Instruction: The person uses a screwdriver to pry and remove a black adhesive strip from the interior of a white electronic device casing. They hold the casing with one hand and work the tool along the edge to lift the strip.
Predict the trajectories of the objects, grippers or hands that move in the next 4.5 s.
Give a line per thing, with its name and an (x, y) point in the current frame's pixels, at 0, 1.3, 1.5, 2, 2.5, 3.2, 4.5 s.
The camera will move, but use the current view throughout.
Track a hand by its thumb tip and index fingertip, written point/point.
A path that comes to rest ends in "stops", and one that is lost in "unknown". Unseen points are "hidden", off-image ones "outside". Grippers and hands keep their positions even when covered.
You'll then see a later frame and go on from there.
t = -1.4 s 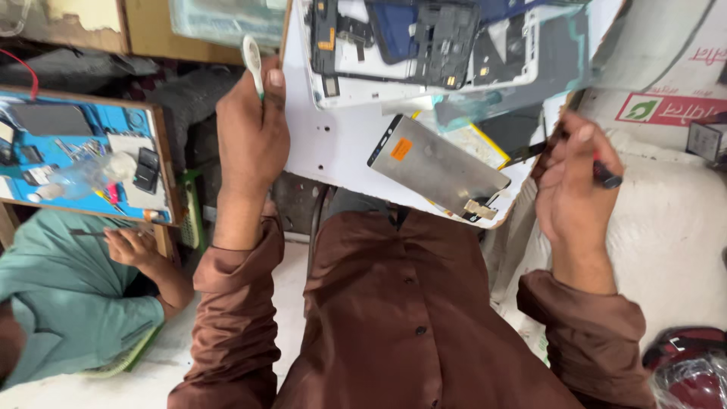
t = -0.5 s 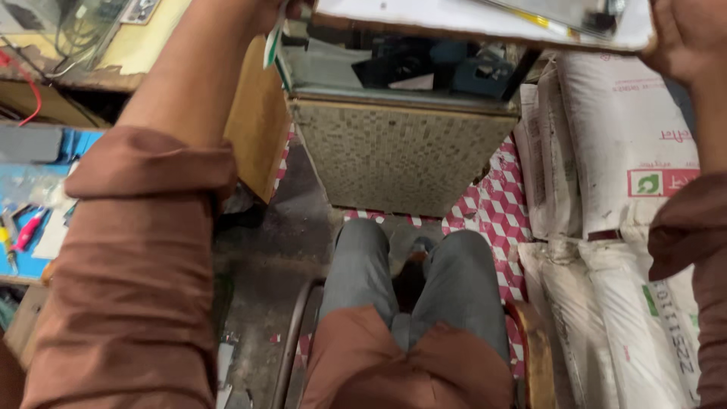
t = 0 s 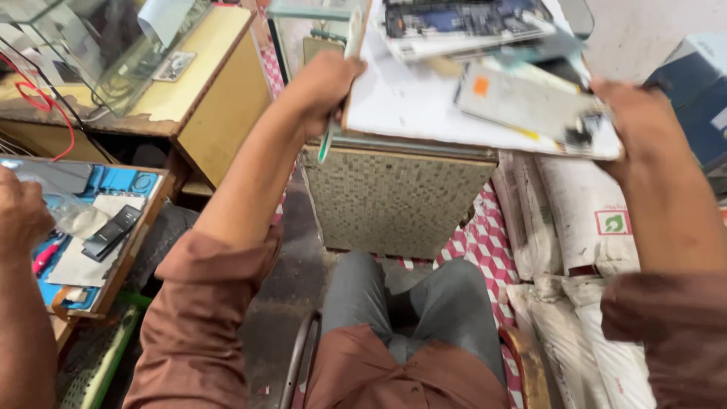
white board with phone parts: (471, 68) (489, 168) (490, 194) (455, 237) (442, 247) (421, 266) (413, 265)
green and white toothbrush: (338, 97) (356, 65) (346, 86) (309, 142) (300, 188) (322, 216) (312, 241)
red and black screwdriver: hidden (665, 284) (668, 323) (649, 398) (615, 402) (520, 402) (506, 375)
white tablet casing: (466, 34) (481, 227) (479, 273) (438, 383) (423, 374) (404, 357) (404, 349)
black phone midframe: (457, 16) (464, 189) (462, 230) (430, 321) (407, 335) (387, 333) (391, 333)
blue phone back cover: (471, 16) (495, 165) (494, 200) (471, 278) (454, 292) (421, 305) (417, 309)
small black speaker module: hidden (433, 184) (429, 219) (396, 302) (376, 323) (366, 325) (374, 327)
black adhesive strip: hidden (554, 190) (555, 228) (530, 316) (502, 330) (450, 333) (442, 331)
left hand: (364, 64)/(362, 83) (383, 68)/(401, 78) (372, 90)/(391, 99) (338, 148)/(361, 159) (325, 193)/(347, 200) (339, 218)/(356, 221) (322, 236)/(323, 233)
right hand: (599, 81)/(592, 84) (643, 268)/(612, 241) (639, 298)/(611, 264) (619, 362)/(610, 316) (591, 384)/(594, 350) (505, 392)/(513, 362) (497, 358)/(501, 343)

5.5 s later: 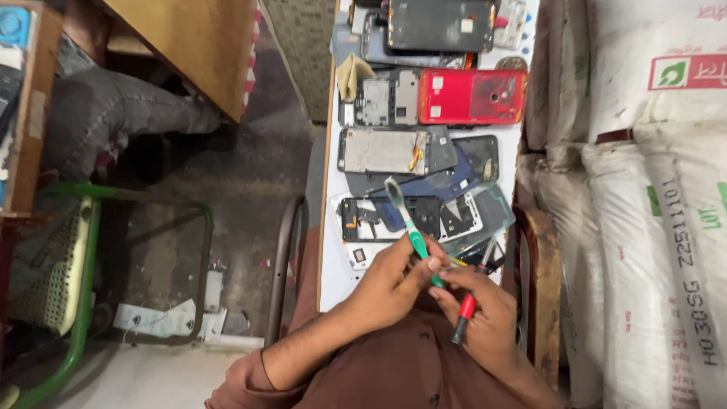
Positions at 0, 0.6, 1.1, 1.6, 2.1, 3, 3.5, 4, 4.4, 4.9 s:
green and white toothbrush: (413, 233) (351, 197) (344, 193) (326, 193) (336, 205) (412, 76) (397, 94) stops
red and black screwdriver: (468, 304) (507, 276) (516, 275) (534, 251) (510, 237) (528, 241) (556, 242) (538, 256) (508, 229) (516, 224)
left hand: (436, 257)/(438, 250) (353, 218)/(351, 200) (352, 219)/(336, 194) (349, 226)/(322, 200) (361, 255)/(330, 197) (403, 97)/(390, 89) (368, 121)/(355, 100) (365, 255)/(331, 191) (373, 243)/(345, 175) (363, 211)/(332, 169)
right hand: (438, 291)/(449, 275) (485, 261)/(494, 247) (493, 260)/(490, 243) (503, 237)/(511, 227) (473, 231)/(488, 216) (499, 236)/(510, 219) (531, 230)/(539, 220) (511, 244)/(507, 223) (472, 223)/(483, 201) (480, 219)/(489, 200)

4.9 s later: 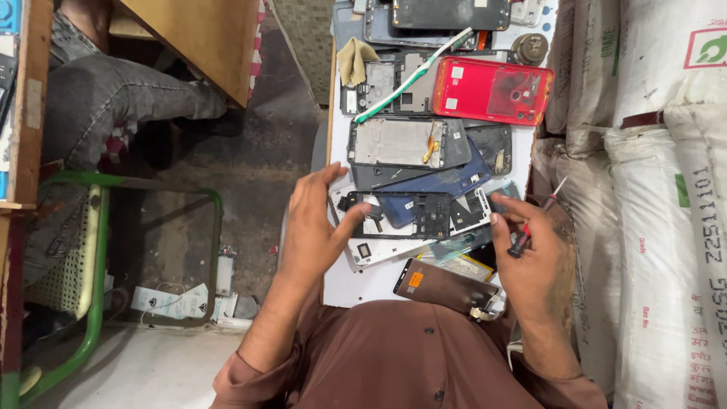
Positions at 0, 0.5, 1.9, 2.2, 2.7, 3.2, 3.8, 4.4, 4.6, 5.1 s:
red and black screwdriver: (530, 225) (530, 213) (566, 253) (594, 270) (652, 285) (657, 284) (662, 282) (568, 266) (577, 268) (666, 246)
white tablet casing: (411, 229) (417, 241) (445, 252) (467, 257) (513, 261) (594, 245) (533, 222) (436, 245) (449, 262) (432, 263)
black phone midframe: (398, 215) (398, 215) (409, 217) (401, 215) (392, 206) (384, 203) (407, 185) stops
blue phone back cover: (432, 184) (432, 184) (468, 202) (488, 218) (539, 226) (621, 213) (567, 195) (473, 228) (491, 253) (579, 211)
small black speaker module: (374, 211) (374, 211) (386, 224) (401, 238) (448, 249) (511, 221) (461, 202) (379, 225) (398, 243) (376, 266)
black adhesive strip: (469, 211) (468, 219) (500, 242) (526, 256) (580, 267) (665, 266) (602, 249) (496, 275) (502, 296) (484, 266)
left hand: (370, 209)/(337, 166) (376, 198)/(337, 152) (392, 248)/(368, 195) (389, 246)/(362, 196) (379, 239)/(350, 194) (380, 238)/(348, 196) (399, 224)/(365, 180) (369, 240)/(384, 213) (389, 252)/(405, 229) (376, 243)/(387, 229)
right hand: (493, 219)/(502, 199) (487, 215)/(504, 186) (524, 249)/(544, 239) (551, 260)/(575, 248) (607, 269)/(633, 265) (685, 281)/(680, 279) (624, 260)/(653, 258) (531, 261)/(552, 239) (527, 254)/(555, 235) (614, 222)/(622, 203)

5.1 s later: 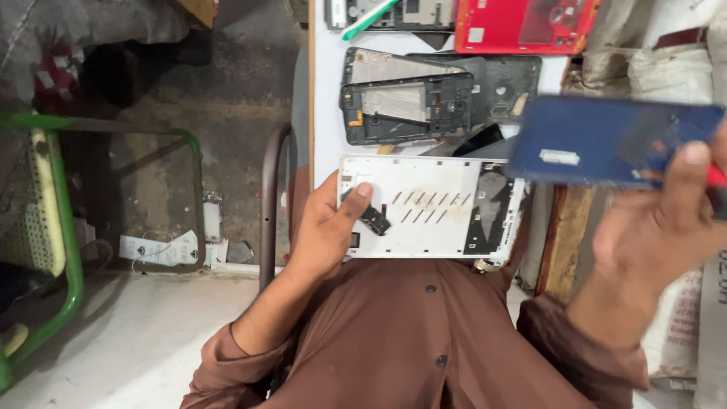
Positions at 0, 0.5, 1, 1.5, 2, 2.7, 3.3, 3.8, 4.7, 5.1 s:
red and black screwdriver: (717, 182) (600, 118) (606, 227) (648, 273) outside (632, 170) hidden hidden (683, 219) (616, 241)
white tablet casing: (432, 208) (435, 216) (469, 211) (496, 210) (572, 255) (695, 313) (709, 322) (638, 293) (456, 163) (431, 165)
blue phone back cover: (613, 142) (453, 70) stops
small black speaker module: (368, 214) (365, 231) (381, 214) (382, 169) (395, 130) (439, 81) (442, 52) (452, 55) stops
black adhesive strip: (491, 209) (503, 217) (531, 222) (553, 251) hidden hidden hidden hidden (540, 206) (516, 189)
left hand: (368, 187)/(380, 170) (365, 199)/(376, 176) (390, 196)/(389, 167) (378, 180)/(380, 147) (361, 116)/(374, 107) (410, 102)/(436, 79) (420, 70)/(426, 49) (484, 156)/(485, 121) (463, 221)/(482, 199) (446, 212)/(457, 189)
right hand: (657, 153)/(666, 130) (576, 89)/(606, 50) (562, 209)/(587, 187) (600, 247)/(641, 233) (718, 251)/outside (674, 209)/(681, 191) (684, 226)/(662, 173) (671, 180)/(631, 166) (679, 270)/(670, 209) (600, 250)/(614, 210)

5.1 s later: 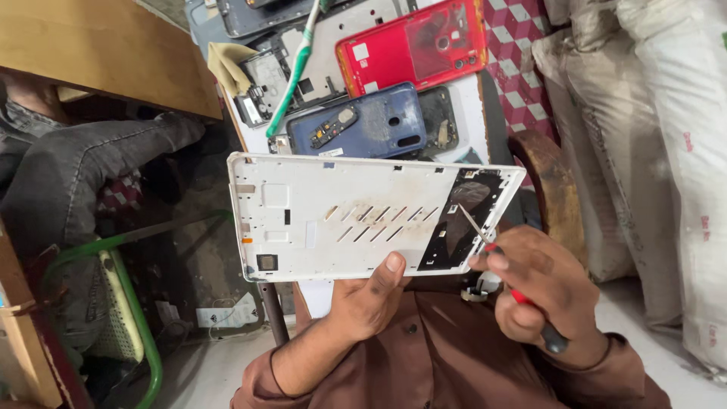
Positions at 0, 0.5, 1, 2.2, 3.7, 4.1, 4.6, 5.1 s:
red and black screwdriver: (511, 284) (525, 275) (555, 266) (626, 224) (614, 241) (598, 257) (588, 272) (626, 279)
white tablet casing: (369, 218) (363, 216) (359, 215) (364, 239) (358, 252) (342, 245) (341, 243) (334, 226)
black adhesive strip: (463, 219) (460, 220) (459, 221) (485, 239) (477, 235) (471, 235) (460, 241) (443, 235)
left hand: (394, 261)/(404, 233) (395, 257)/(398, 218) (392, 256)/(394, 218) (407, 271)/(410, 246) (408, 272)/(408, 249) (396, 269)/(393, 244) (390, 268)/(386, 242) (383, 261)/(376, 240)
right hand: (503, 294)/(496, 252) (509, 268)/(517, 243) (562, 280)/(561, 239) (504, 211)/(553, 216) (504, 231)/(538, 237) (481, 248)/(514, 260) (471, 266)/(502, 280) (513, 250)/(544, 255)

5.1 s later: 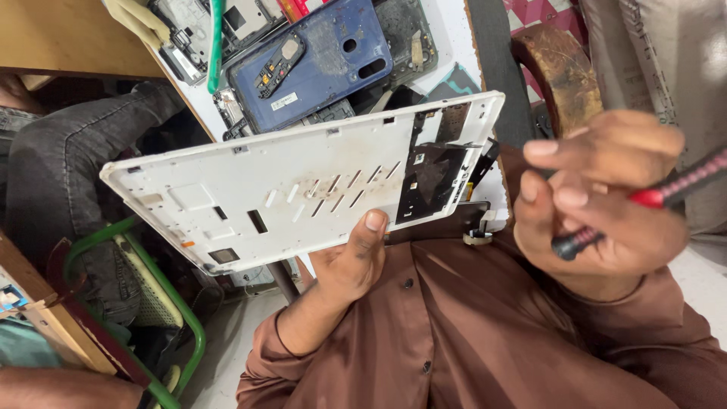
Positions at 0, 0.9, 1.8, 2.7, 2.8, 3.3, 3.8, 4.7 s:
red and black screwdriver: (659, 195) (613, 153) (643, 177) (597, 138) (593, 136) (579, 128) (573, 124) (600, 134)
white tablet casing: (312, 187) (328, 191) (314, 187) (320, 192) (320, 192) (324, 192) (304, 163) (321, 199)
black adhesive strip: (437, 176) (452, 173) (439, 177) (447, 163) (447, 161) (455, 150) (422, 148) (455, 146)
left hand: (374, 217)/(363, 195) (386, 217)/(376, 185) (378, 216)/(362, 184) (389, 217)/(380, 190) (389, 215)/(382, 190) (392, 211)/(384, 187) (368, 199)/(347, 168) (391, 216)/(379, 188)
right hand: (509, 182)/(544, 182) (479, 171)/(508, 179) (482, 185)/(523, 178) (465, 157)/(507, 152) (464, 155)/(509, 153) (467, 170)/(526, 143) (479, 150)/(517, 133) (462, 156)/(522, 138)

